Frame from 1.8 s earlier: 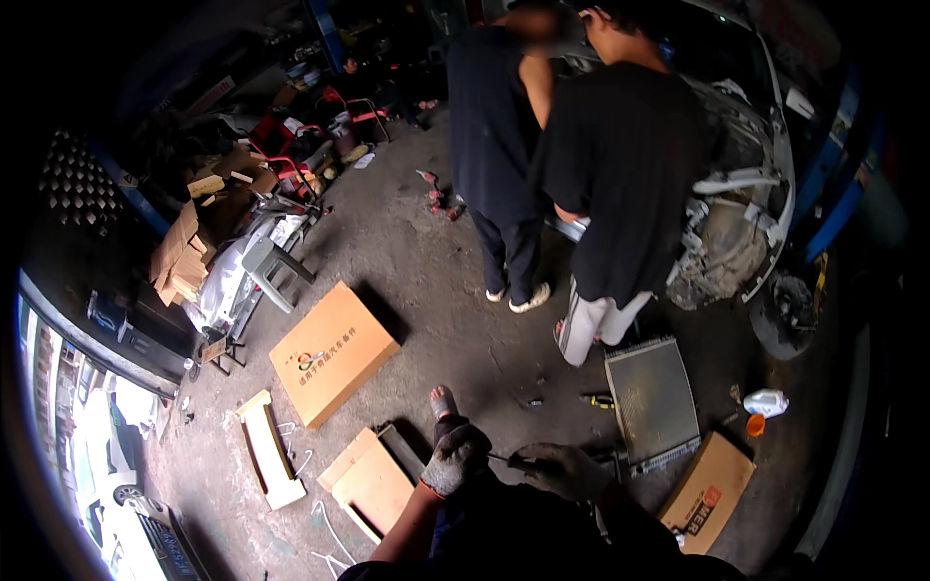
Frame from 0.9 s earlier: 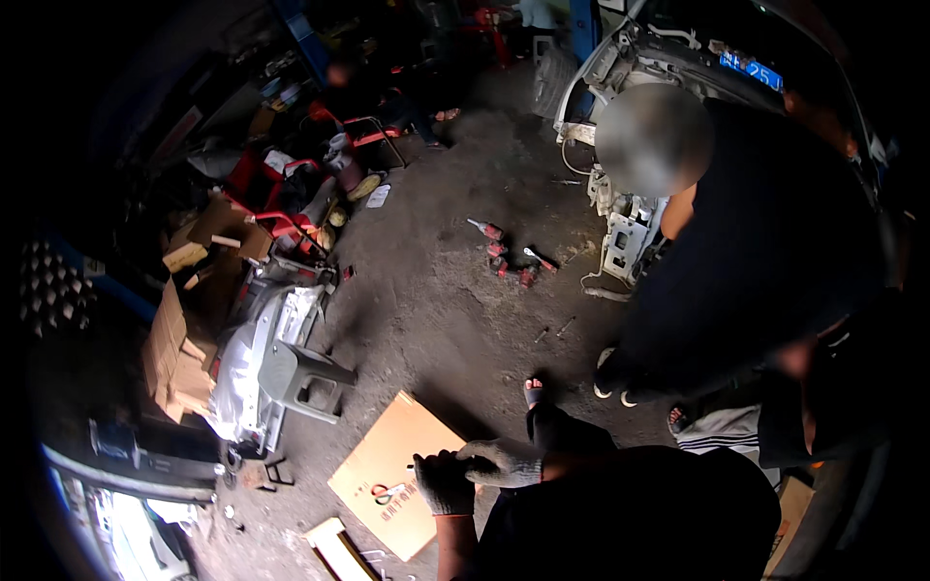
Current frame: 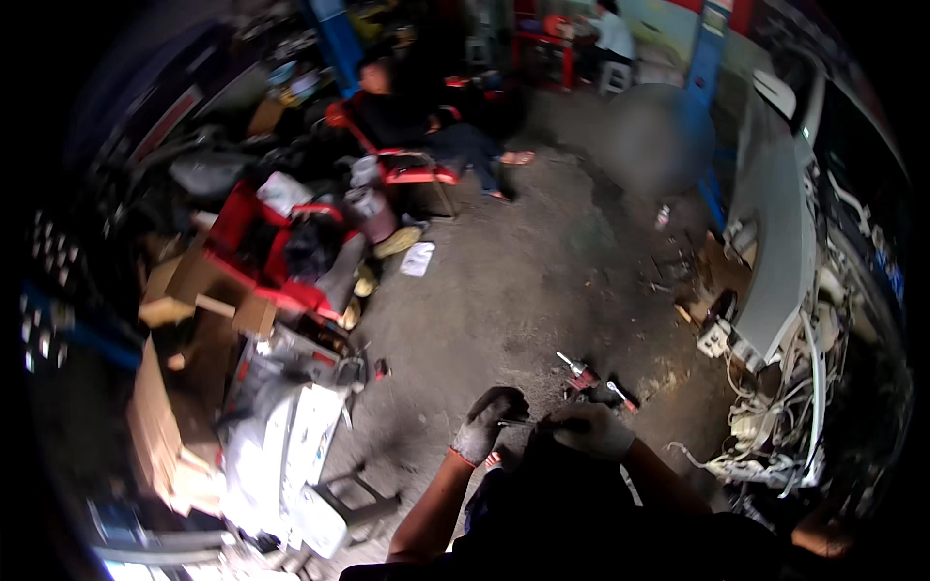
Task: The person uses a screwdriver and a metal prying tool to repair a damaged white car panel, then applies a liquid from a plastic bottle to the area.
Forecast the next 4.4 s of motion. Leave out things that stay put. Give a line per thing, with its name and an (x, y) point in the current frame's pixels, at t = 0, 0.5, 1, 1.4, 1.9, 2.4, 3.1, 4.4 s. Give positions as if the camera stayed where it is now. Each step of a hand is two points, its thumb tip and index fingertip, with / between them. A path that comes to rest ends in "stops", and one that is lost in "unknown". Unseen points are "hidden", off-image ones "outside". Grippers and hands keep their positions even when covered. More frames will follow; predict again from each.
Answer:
dark-handled socket screwdriver with ratchet attached: (523, 423) (526, 222) (594, 160) (650, 117) (670, 154) (686, 189) (720, 251) (724, 251)
left hand: (503, 400)/(516, 397) (511, 196)/(518, 199) (588, 125)/(583, 127) (652, 89)/(644, 89) (697, 119)/(692, 115) (701, 194)/(697, 197) (727, 258)/(731, 261) (710, 240)/(719, 240)
right hand: (559, 434)/(553, 421) (540, 220)/(540, 223) (613, 169)/(617, 176) (634, 139)/(634, 144) (700, 144)/(706, 155) (690, 184)/(686, 187) (717, 248)/(720, 252) (723, 246)/(726, 253)

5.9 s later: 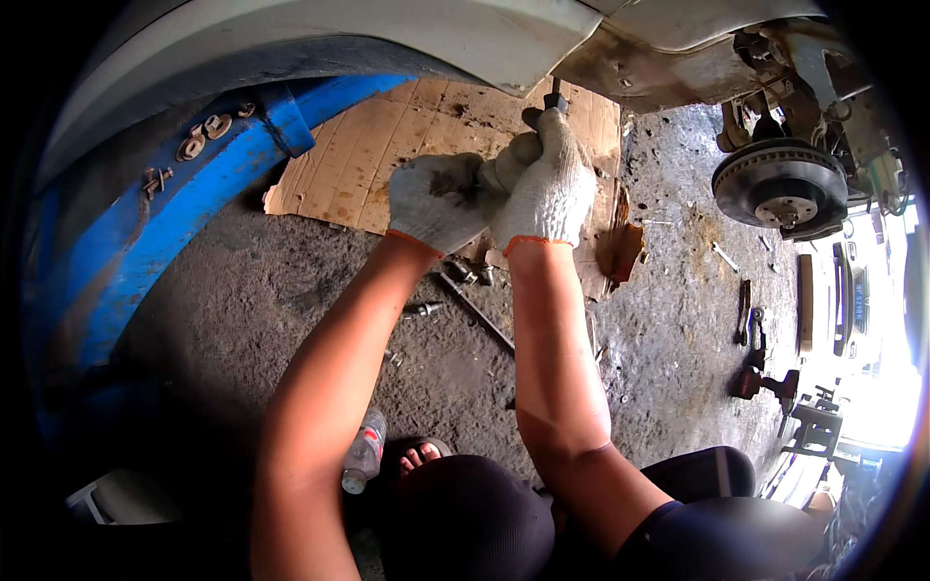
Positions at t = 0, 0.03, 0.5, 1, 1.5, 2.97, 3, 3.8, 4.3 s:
dark-handled socket screwdriver with ratchet attached: (555, 105) (554, 104) (547, 107) (525, 122) (505, 119) (505, 255) (514, 258) (574, 306) (587, 319)
left hand: (483, 167)/(476, 186) (479, 164)/(473, 184) (480, 176)/(483, 197) (447, 186)/(442, 184) (510, 176)/(511, 180) (467, 149)/(463, 156) (461, 136)/(455, 138) (444, 114)/(440, 103) (500, 138)/(495, 132)
right hand: (548, 115)/(534, 131) (548, 115)/(533, 131) (545, 119)/(526, 136) (554, 128)/(530, 125) (508, 127)/(517, 145) (505, 271)/(496, 250) (512, 275)/(501, 257) (571, 319)/(560, 306) (584, 330)/(574, 318)

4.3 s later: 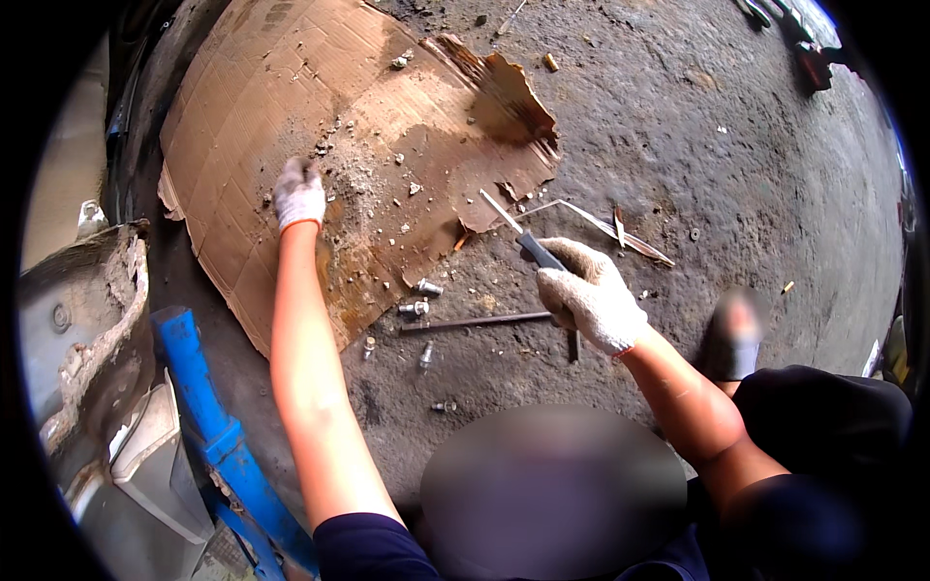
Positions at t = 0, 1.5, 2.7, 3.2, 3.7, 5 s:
dark-handled socket screwdriver with ratchet attached: (538, 251) (424, 446) (438, 471) (455, 440) (406, 436) (195, 328)
left hand: (314, 168)/(309, 166) (350, 394)/(356, 380) (403, 450)/(404, 443) (341, 424)/(391, 400) (239, 397)/(293, 350) (178, 329)/(182, 289)
right hand: (540, 278)/(526, 259) (482, 466)/(452, 439) (474, 474)/(449, 454) (481, 449)/(447, 433) (428, 453)/(412, 426) (210, 350)/(212, 326)

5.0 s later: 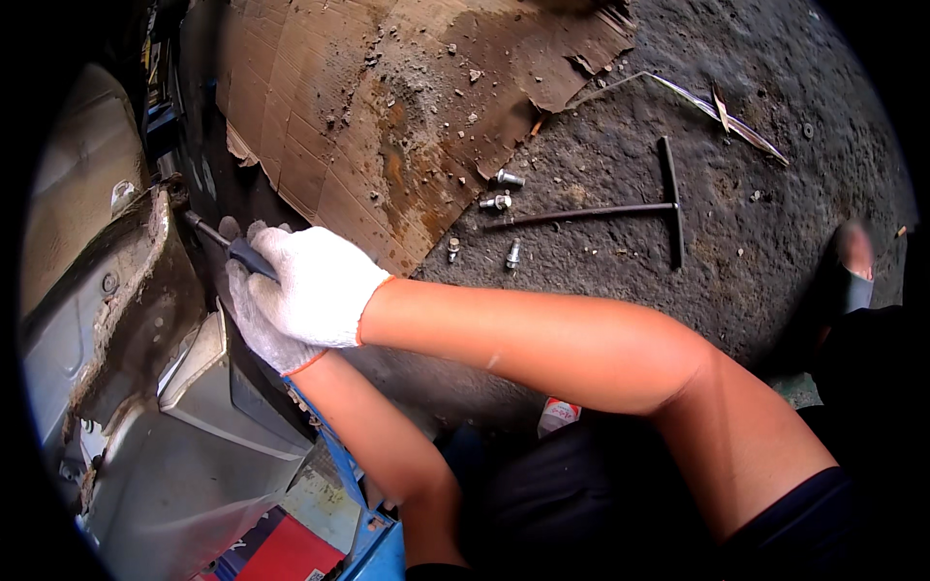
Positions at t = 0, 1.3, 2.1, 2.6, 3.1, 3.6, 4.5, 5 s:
dark-handled socket screwdriver with ratchet attached: (250, 259) (226, 269) (225, 261) (232, 264) (250, 280) (258, 273) (242, 245) (246, 276)
left hand: (237, 263)/(239, 226) (319, 322)/(305, 320) (237, 363)/(264, 351) (298, 307)/(306, 277) (277, 319)/(288, 273) (275, 322)/(296, 297) (286, 315)/(283, 301) (292, 311)/(278, 314)
right hand: (257, 275)/(264, 253) (222, 283)/(241, 287) (221, 284)/(232, 297) (233, 304)/(251, 279) (302, 345)/(252, 268) (301, 333)/(251, 246) (231, 271)/(252, 298) (255, 308)/(280, 287)

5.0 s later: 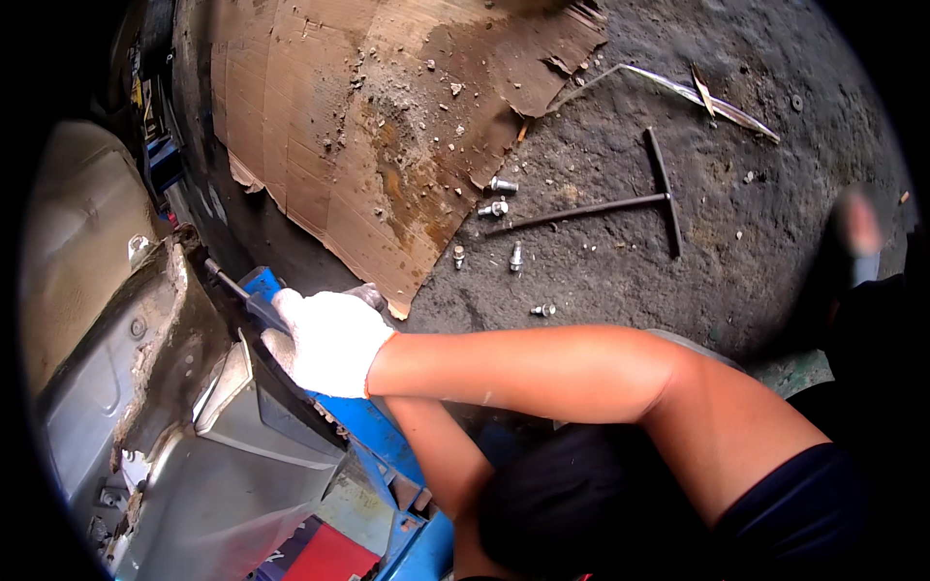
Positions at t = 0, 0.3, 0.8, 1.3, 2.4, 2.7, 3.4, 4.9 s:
dark-handled socket screwdriver with ratchet attached: (263, 309) (258, 305) (254, 324) (261, 281) (277, 272) (256, 286) (258, 330) (536, 222)
clear plastic bottle with red label: (560, 418) (560, 418) (560, 418) (560, 418) (560, 418) (560, 418) (560, 418) (569, 393)
left hand: (309, 336)/(297, 339) (306, 345)/(294, 355) (305, 347)/(299, 360) (325, 244)/(341, 215) (317, 312)/(323, 270) (337, 241)/(353, 206) (408, 337)/(406, 325) (588, 416)/(569, 398)
right hand: (274, 338)/(295, 316) (267, 328)/(285, 308) (241, 342)/(259, 339) (298, 303)/(274, 246) (274, 307)/(280, 258) (297, 319)/(304, 267) (284, 343)/(278, 279) (570, 262)/(576, 243)

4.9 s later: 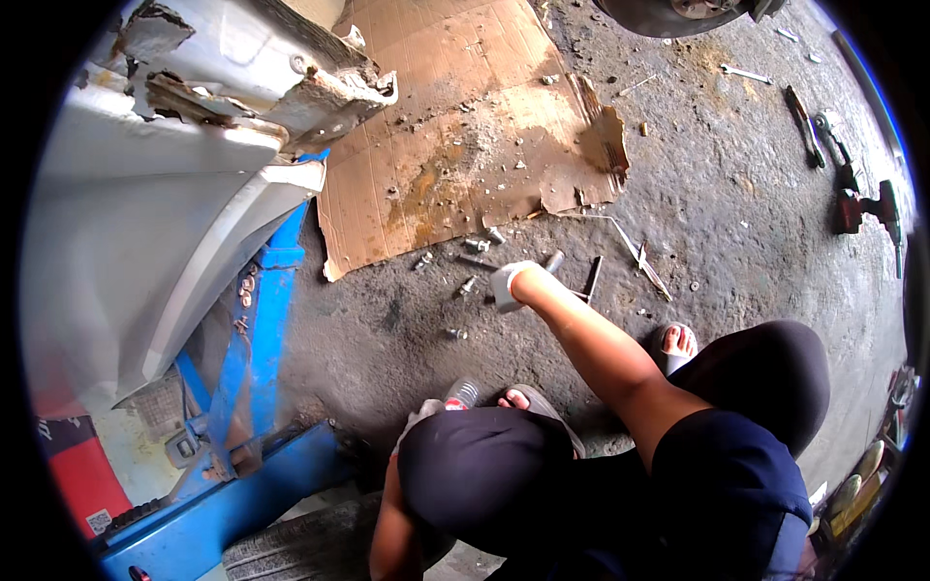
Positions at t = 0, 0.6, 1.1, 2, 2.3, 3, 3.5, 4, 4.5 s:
dark-handled socket screwdriver with ratchet attached: (501, 270) (511, 326) stops
clear plastic bottle with red label: (453, 399) (424, 247) (475, 55) outside outside outside (487, 64) (451, 306) (390, 399)
left hand: (459, 426)/(441, 412) (378, 291)/(359, 299) unknown
right hand: (505, 307)/(511, 301) (453, 201)/(452, 256) (495, 47)/(458, 53) outside outside outside (508, 37)/(481, 57) (454, 285)/(451, 300) (549, 323)/(551, 316)

